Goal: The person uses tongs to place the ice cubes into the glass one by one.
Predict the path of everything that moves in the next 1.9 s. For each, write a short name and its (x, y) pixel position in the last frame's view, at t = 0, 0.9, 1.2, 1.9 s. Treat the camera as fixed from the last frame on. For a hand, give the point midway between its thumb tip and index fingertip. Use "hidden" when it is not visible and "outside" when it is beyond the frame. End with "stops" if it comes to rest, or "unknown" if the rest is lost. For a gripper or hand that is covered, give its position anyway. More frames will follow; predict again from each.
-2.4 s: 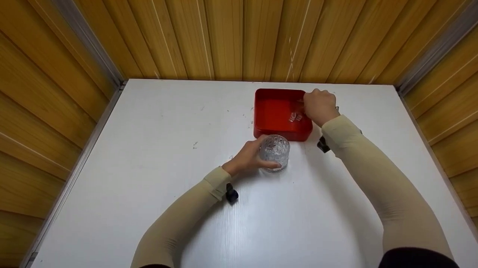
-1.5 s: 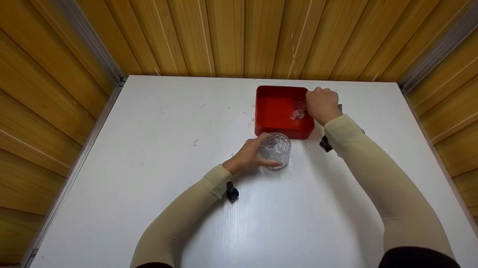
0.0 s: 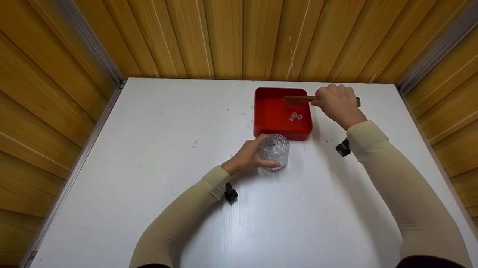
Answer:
metal tongs: (311, 99) (316, 103) (316, 105) (312, 112)
right hand: (319, 106) (324, 111) (324, 113) (323, 120)

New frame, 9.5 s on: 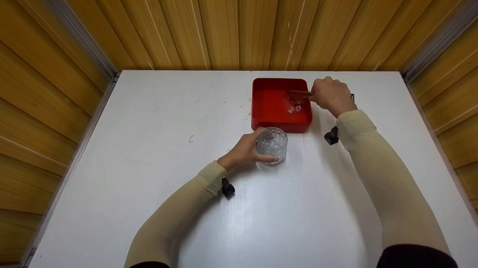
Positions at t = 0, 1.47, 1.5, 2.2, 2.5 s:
metal tongs: (308, 94) (313, 89) (313, 89) (311, 96) (307, 105)
right hand: (316, 101) (320, 99) (320, 99) (320, 106) (318, 114)

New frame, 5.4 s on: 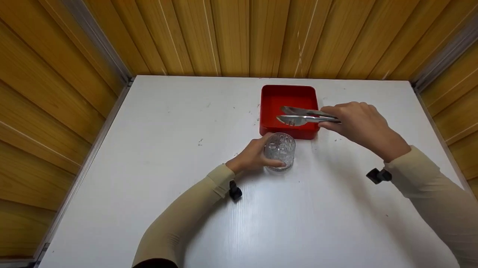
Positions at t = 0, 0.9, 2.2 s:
metal tongs: (315, 117) (317, 99) (315, 105)
right hand: (325, 126) (327, 108) (323, 111)

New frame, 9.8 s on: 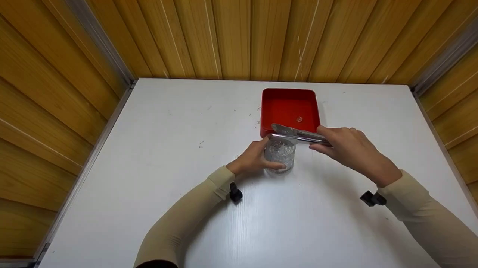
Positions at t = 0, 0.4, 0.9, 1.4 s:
metal tongs: (308, 137) (310, 130) (311, 121) (314, 116)
right hand: (319, 148) (321, 140) (324, 132) (326, 126)

